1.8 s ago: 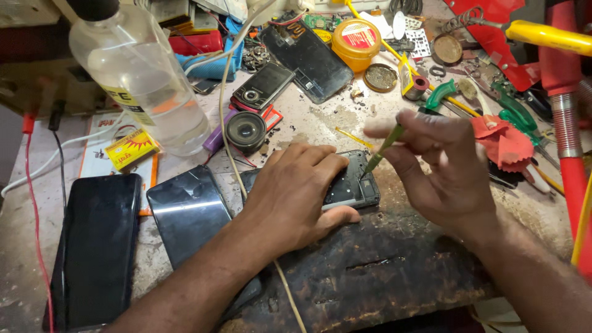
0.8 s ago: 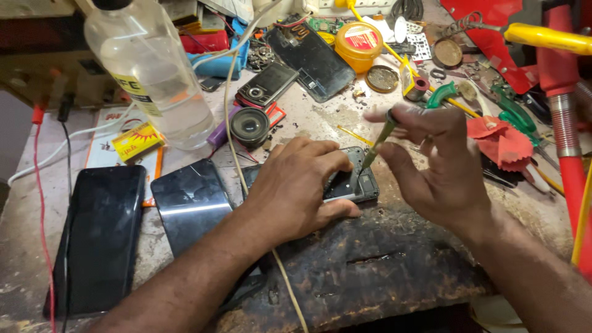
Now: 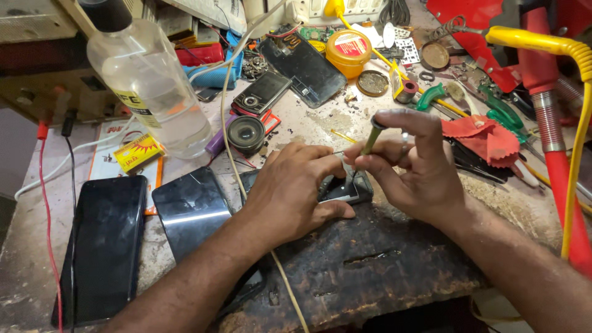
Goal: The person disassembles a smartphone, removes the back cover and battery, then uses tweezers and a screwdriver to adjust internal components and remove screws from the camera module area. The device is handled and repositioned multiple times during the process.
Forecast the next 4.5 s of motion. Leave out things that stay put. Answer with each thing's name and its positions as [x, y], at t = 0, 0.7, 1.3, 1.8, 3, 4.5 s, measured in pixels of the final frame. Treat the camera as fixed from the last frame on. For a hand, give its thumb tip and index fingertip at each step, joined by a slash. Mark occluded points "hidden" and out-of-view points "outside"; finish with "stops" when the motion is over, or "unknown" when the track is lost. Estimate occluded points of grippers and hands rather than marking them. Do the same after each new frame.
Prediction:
black smartphone with back cover removed: [335, 187] [335, 189] [336, 192] [337, 192] [328, 177] [325, 179]
green precision screwdriver: [368, 148] [370, 155] [410, 101] [408, 102] [384, 130] [377, 154]
left hand: [351, 220]/[341, 177] [349, 221]/[340, 180] [347, 227]/[339, 184] [353, 226]/[343, 180] [348, 207]/[332, 164] [344, 209]/[331, 167]
right hand: [361, 162]/[386, 119] [361, 172]/[391, 126] [396, 115]/[439, 68] [396, 113]/[437, 69] [377, 148]/[401, 86] [370, 171]/[398, 128]

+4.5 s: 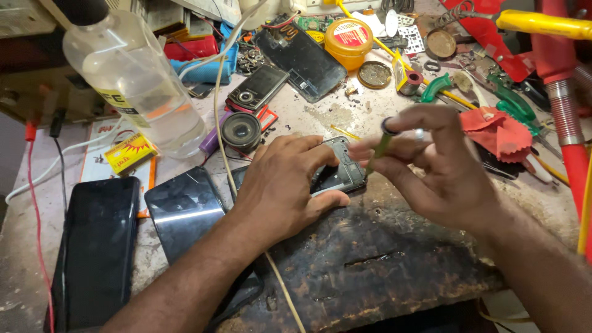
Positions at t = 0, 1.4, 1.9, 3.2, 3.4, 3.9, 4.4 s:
black smartphone with back cover removed: [327, 176] [326, 175] [335, 190] [337, 193] [338, 193] [340, 193] [335, 186]
green precision screwdriver: [380, 149] [373, 158] [425, 94] [412, 104] [411, 104] [417, 99] [392, 114]
left hand: [346, 206]/[333, 162] [342, 203]/[330, 161] [350, 227]/[342, 181] [354, 231]/[347, 182] [355, 231]/[346, 182] [361, 233]/[347, 182] [367, 198]/[356, 168]
right hand: [373, 167]/[402, 121] [367, 177]/[388, 132] [406, 116]/[456, 60] [392, 125]/[434, 64] [393, 124]/[437, 68] [407, 114]/[446, 53] [382, 133]/[414, 61]

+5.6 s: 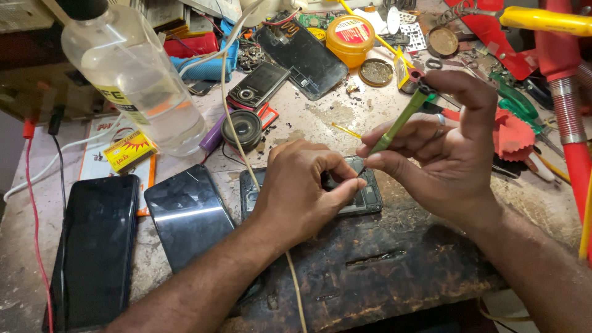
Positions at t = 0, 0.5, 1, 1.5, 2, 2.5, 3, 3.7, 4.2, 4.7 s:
black smartphone with back cover removed: [329, 184] [328, 184] [341, 193] stops
green precision screwdriver: [394, 130] [394, 131] [392, 119] [393, 116] [428, 109] [419, 117] [416, 118] [410, 123] [409, 120] [402, 127]
left hand: [361, 186]/[347, 185] [363, 189]/[349, 184] [353, 175]/[347, 164] [360, 239]/[344, 174] [354, 234]/[350, 170] [352, 235]/[347, 175] [353, 235]/[347, 176] [352, 235]/[347, 175] [352, 235]/[348, 176] [356, 230]/[346, 175]
right hand: [378, 156]/[427, 83] [376, 161]/[428, 92] [380, 143]/[420, 76] [382, 139]/[419, 77] [402, 136]/[468, 73] [394, 142]/[462, 78] [393, 141]/[455, 81] [387, 149]/[447, 85] [391, 145]/[446, 86] [385, 153]/[432, 92]

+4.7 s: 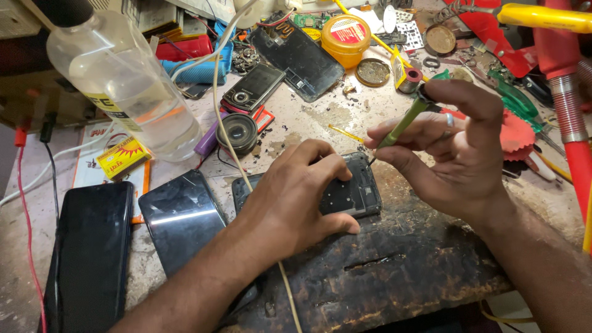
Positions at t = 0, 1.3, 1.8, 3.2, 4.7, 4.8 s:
black smartphone with back cover removed: [339, 193] [339, 196] [339, 195] [340, 192] [326, 198] [328, 198]
green precision screwdriver: [400, 128] [377, 143] [384, 137] [386, 119] [401, 127] [401, 126]
left hand: [355, 233]/[345, 177] [357, 232]/[344, 183] [359, 231]/[346, 183] [357, 231]/[345, 176] [307, 136]/[340, 154] [307, 137]/[334, 149]
right hand: [384, 154]/[430, 93] [367, 156]/[397, 109] [372, 157]/[405, 105] [373, 141]/[407, 83] [399, 130]/[371, 131] [397, 130]/[371, 132]

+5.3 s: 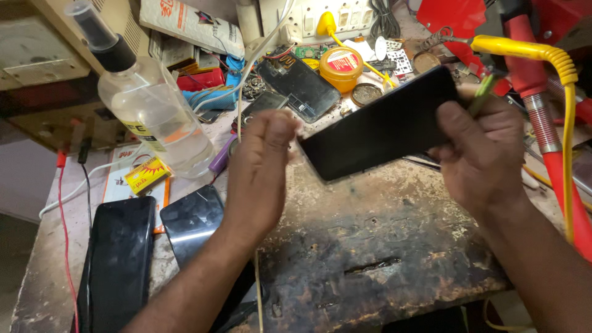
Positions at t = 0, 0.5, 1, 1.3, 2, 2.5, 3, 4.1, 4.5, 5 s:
black smartphone with back cover removed: [381, 125] [312, 175] [326, 239] [342, 223] [343, 224] [337, 220] [329, 207] [339, 226] [338, 228] [350, 216]
green precision screwdriver: [481, 96] [409, 195] [395, 153] [413, 134] [412, 120] [415, 116] [402, 126] [400, 143] [396, 149] [384, 141]
left hand: [279, 123]/[296, 130] [301, 159]/[287, 129] [336, 217]/[335, 195] [371, 277]/[355, 181] [360, 257]/[344, 183] [360, 267]/[344, 180] [360, 223]/[336, 166] [361, 199]/[349, 196] [364, 198]/[348, 195] [347, 211]/[345, 197]
right hand: [441, 113]/[438, 103] [371, 165]/[372, 139] [382, 165]/[379, 155] [404, 138]/[397, 125] [405, 126]/[438, 86] [408, 124]/[444, 86] [394, 134]/[431, 86] [388, 159]/[440, 102] [388, 168]/[432, 112] [380, 157]/[402, 111]

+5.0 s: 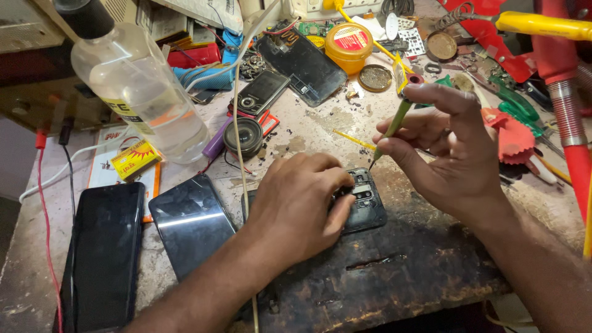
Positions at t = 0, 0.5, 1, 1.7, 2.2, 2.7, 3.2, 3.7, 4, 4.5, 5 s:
black smartphone with back cover removed: [352, 207] [340, 208] [340, 207] [340, 208] [339, 209] [339, 205] [339, 205] [340, 204] [333, 189] [330, 186] [329, 186]
green precision screwdriver: [391, 129] [384, 138] [385, 145] [383, 146] [375, 148] [412, 105] [417, 100] [416, 101] [413, 107] [396, 127] [390, 133]
left hand: [349, 201]/[346, 187] [354, 259]/[350, 190] [354, 253]/[353, 192] [355, 253]/[354, 190] [356, 251]/[354, 192] [355, 248]/[351, 188] [353, 248]/[349, 187] [358, 245]/[349, 186] [354, 228]/[342, 169] [351, 222]/[340, 162] [351, 224]/[340, 162]
right hand: [385, 146]/[413, 96] [375, 159]/[399, 108] [375, 161]/[405, 114] [376, 163]/[404, 115] [373, 163]/[387, 121] [392, 130]/[432, 71] [402, 116]/[441, 61] [400, 117]/[443, 59] [393, 133]/[441, 65] [389, 150]/[419, 81] [386, 155]/[410, 89]

